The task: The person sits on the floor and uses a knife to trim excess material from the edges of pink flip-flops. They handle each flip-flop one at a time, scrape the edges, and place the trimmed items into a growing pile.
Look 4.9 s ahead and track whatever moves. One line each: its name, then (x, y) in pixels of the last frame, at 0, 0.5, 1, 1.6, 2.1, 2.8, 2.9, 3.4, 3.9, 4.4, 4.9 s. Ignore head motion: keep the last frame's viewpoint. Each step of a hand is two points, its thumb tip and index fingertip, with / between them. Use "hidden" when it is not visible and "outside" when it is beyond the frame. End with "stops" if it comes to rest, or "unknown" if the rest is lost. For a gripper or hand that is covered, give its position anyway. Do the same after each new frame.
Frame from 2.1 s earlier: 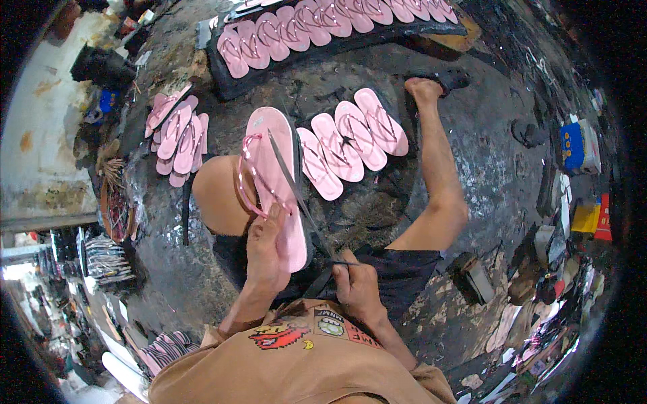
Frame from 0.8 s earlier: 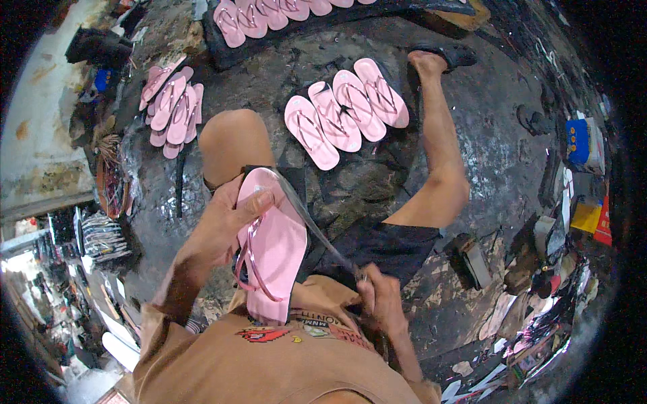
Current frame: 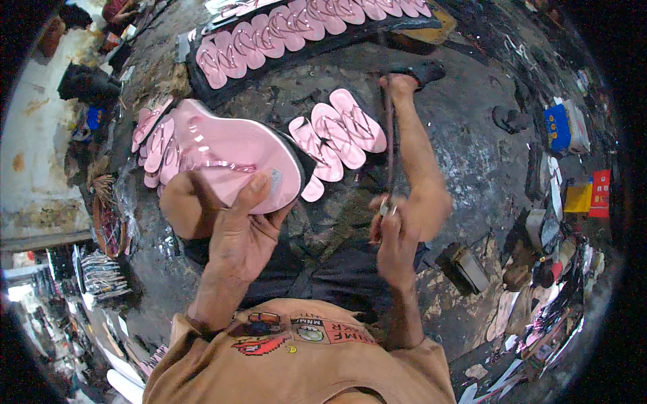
long knife: (389, 141) (321, 231) (286, 202) (274, 218) (468, 191) (376, 174) (349, 180) (320, 193) (293, 158) (277, 136) (335, 134)
pink flip-flop: (235, 160) (248, 191) (262, 217) (255, 216) (161, 133) (153, 122) stops
pink flip-flop: (309, 184) (309, 184) (309, 184) (309, 184) (309, 184) (286, 147) (282, 162) (285, 177) (286, 175) (256, 201) (250, 249)
pink flip-flop: (316, 149) (316, 149) (316, 149) (316, 149) (316, 149) (310, 137) (307, 147) (303, 154) (304, 151) (313, 167) (313, 167)
pink flip-flop: (339, 135) (339, 135) (339, 135) (339, 135) (339, 135) (334, 127) (329, 134) (325, 137) (325, 134) (332, 149) (332, 149)
pink flip-flop: (359, 120) (359, 120) (359, 120) (359, 120) (359, 120) (354, 117) (351, 119) (347, 119) (347, 118) (349, 131) (349, 131)
left hand: (246, 183)/(249, 166) (279, 226)/(281, 207) (289, 269)/(277, 239) (269, 266)/(261, 238) (179, 167)/(192, 156) (303, 155)/(278, 163) (295, 161)/(285, 171) (290, 175)/(298, 182) (285, 171)/(297, 178) (267, 221)/(263, 213) (238, 192)/(244, 183)
right hand: (381, 213)/(368, 213) (363, 280)/(375, 278) (315, 220)/(321, 224) (324, 264)/(335, 261) (470, 201)/(450, 200) (363, 213)/(362, 209) (354, 220)/(358, 224) (328, 209)/(343, 222) (316, 185)/(326, 186) (279, 162)/(281, 179) (339, 237)/(333, 228)

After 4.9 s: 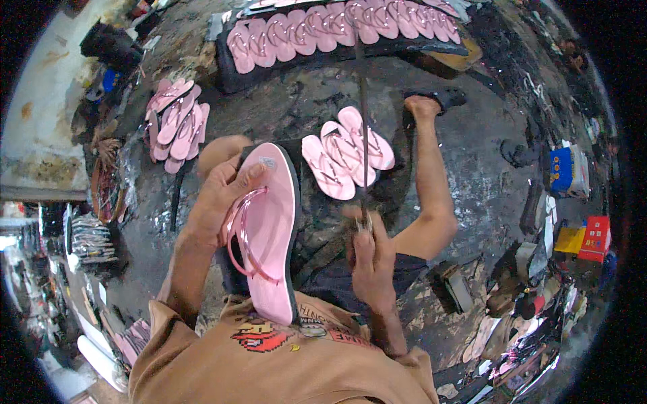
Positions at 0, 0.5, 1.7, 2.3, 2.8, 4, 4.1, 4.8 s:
long knife: (364, 136) (304, 214) (345, 206) (339, 195) (296, 197) (299, 214) (299, 203) (468, 147)
pink flip-flop: (267, 230) (277, 245) (289, 162) (287, 185) (274, 196) (276, 263) (278, 263) (251, 144)
left hand: (265, 173)/(270, 166) (287, 207)/(283, 190) (320, 193)/(314, 172) (291, 224)/(287, 208) (279, 244)/(266, 221) (283, 206)/(286, 197) (286, 206)/(286, 196) (273, 162)/(267, 137)
right hand: (352, 232)/(346, 224) (336, 270)/(346, 268) (362, 264)/(370, 265) (339, 215)/(337, 220) (330, 257)/(335, 258) (334, 266)/(345, 269) (334, 258)/(345, 261) (434, 207)/(413, 208)

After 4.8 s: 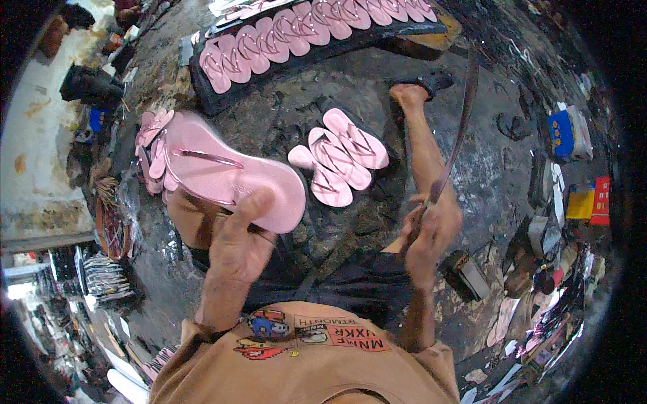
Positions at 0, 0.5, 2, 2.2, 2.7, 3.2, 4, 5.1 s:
long knife: (460, 136) (334, 226) (321, 264) (333, 264) (476, 205) (461, 217) (313, 189) (346, 100)
pink flip-flop: (233, 174) (261, 195) (280, 293) (295, 298) (195, 170) (166, 127) stops
pink flip-flop: (320, 177) (320, 177) (320, 177) (320, 177) (320, 177) (325, 175) (281, 175) (258, 207)
pink flip-flop: (340, 159) (340, 159) (340, 159) (340, 159) (340, 159) (340, 159) (311, 162) (330, 190)
pink flip-flop: (356, 138) (356, 138) (356, 138) (356, 138) (356, 138) (356, 138) (334, 142) (355, 176)
left hand: (250, 196)/(241, 169) (280, 224)/(277, 200) (289, 269)/(287, 251) (311, 282)/(308, 260) (170, 152)/(179, 145) (347, 184)/(316, 197) (297, 186)/(298, 189) (278, 266)/(266, 236)
right hand: (431, 207)/(410, 210) (363, 286)/(373, 284) (362, 320)/(369, 312) (377, 313)/(384, 303) (474, 216)/(463, 216) (447, 228)/(444, 224) (331, 225)/(347, 231) (313, 151)/(304, 164)

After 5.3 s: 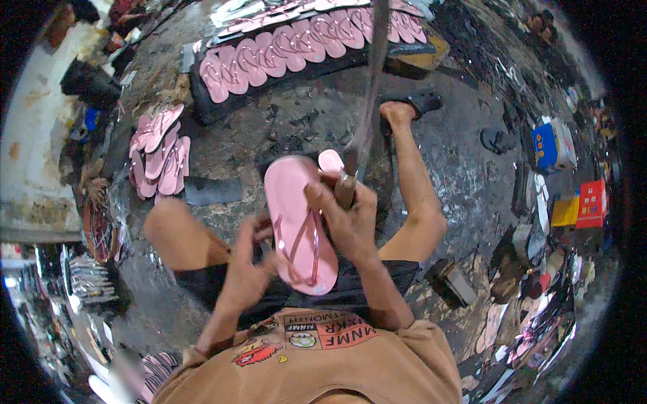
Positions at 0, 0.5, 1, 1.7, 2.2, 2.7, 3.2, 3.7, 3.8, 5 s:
long knife: (369, 101) (304, 266) (243, 197) (330, 240) (281, 213) (279, 218) (313, 107) (338, 281) (288, 264) (227, 201)
pink flip-flop: (300, 224) (248, 275) (252, 248) (255, 176) (255, 204) (245, 201) (262, 208) (254, 279) (253, 284) (263, 271)
left hand: (297, 251)/(274, 213) (245, 217)/(249, 208) (272, 225)/(268, 214) (265, 182)/(270, 169) (281, 238)/(272, 217) (249, 225)/(256, 217) (269, 245)/(269, 236) (238, 211)/(248, 206) (225, 225)/(235, 218) (266, 230)/(262, 216)
right hand: (309, 185)/(316, 177) (334, 314)/(340, 311) (306, 206)/(319, 212) (348, 293)/(349, 288) (338, 264)/(346, 261) (315, 267)/(320, 268) (318, 154)/(310, 168) (342, 289)/(338, 277) (335, 315)/(333, 309) (294, 213)/(303, 220)

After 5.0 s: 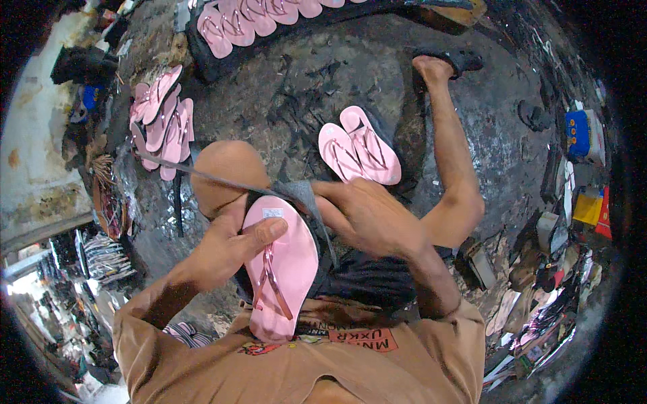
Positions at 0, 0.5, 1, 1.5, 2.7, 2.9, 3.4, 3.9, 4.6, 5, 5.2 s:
long knife: (231, 184) (375, 221) (336, 216) (470, 192) (354, 165) (349, 160) (357, 176) (327, 122) (418, 62) (379, 249) (337, 273)
pink flip-flop: (279, 267) (252, 149) (248, 173) (238, 132) (150, 82) stops
pink flip-flop: (341, 154) (341, 154) (341, 154) (341, 154) (313, 140) (312, 139) (315, 140) (314, 137) (322, 185) (279, 305) (288, 300)
pink flip-flop: (371, 145) (371, 145) (371, 145) (371, 145) (347, 122) (346, 121) (348, 123) (349, 121) (374, 141) stops
left hand: (281, 224)/(275, 198) (287, 194)/(288, 168) (307, 237)/(301, 210) (256, 188)/(247, 159) (320, 141)/(313, 158) (321, 139)/(327, 156) (326, 144)/(336, 160) (325, 140)/(332, 158) (325, 228)/(305, 199) (258, 204)/(268, 191) (271, 218)/(279, 204)
right hand: (316, 197)/(326, 202) (393, 263)/(387, 253) (377, 272)/(389, 266) (443, 207)/(445, 197) (369, 218)/(377, 227) (366, 204)/(376, 216) (359, 185)/(370, 178) (348, 150)/(358, 151) (356, 134)/(353, 130) (377, 262)/(367, 243) (363, 323)/(368, 321)

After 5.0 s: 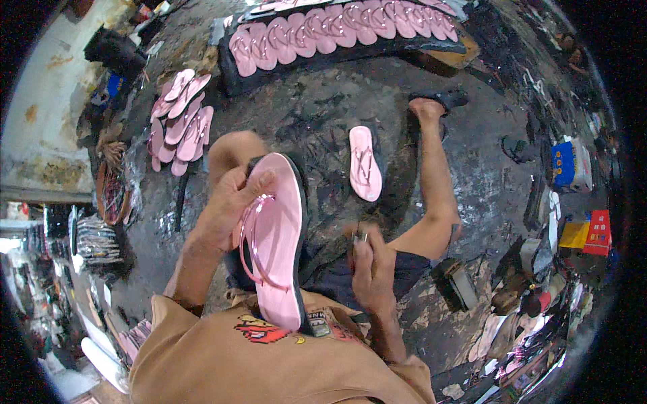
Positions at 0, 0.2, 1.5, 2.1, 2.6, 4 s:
long knife: (361, 232) (323, 267) (348, 234) (359, 201) (344, 182) (277, 139)
pink flip-flop: (275, 240) (282, 245) (325, 142) (338, 124) (324, 145) (281, 174)
left hand: (269, 174)/(276, 172) (276, 191)/(282, 188) (322, 173)/(315, 159) (321, 150)/(329, 141) (321, 181)/(320, 164) (285, 230)/(275, 214)
right hand: (359, 240)/(351, 229) (343, 317)/(349, 318) (360, 287)/(363, 286) (367, 258)/(369, 259) (368, 239)/(378, 244) (318, 183)/(325, 187)

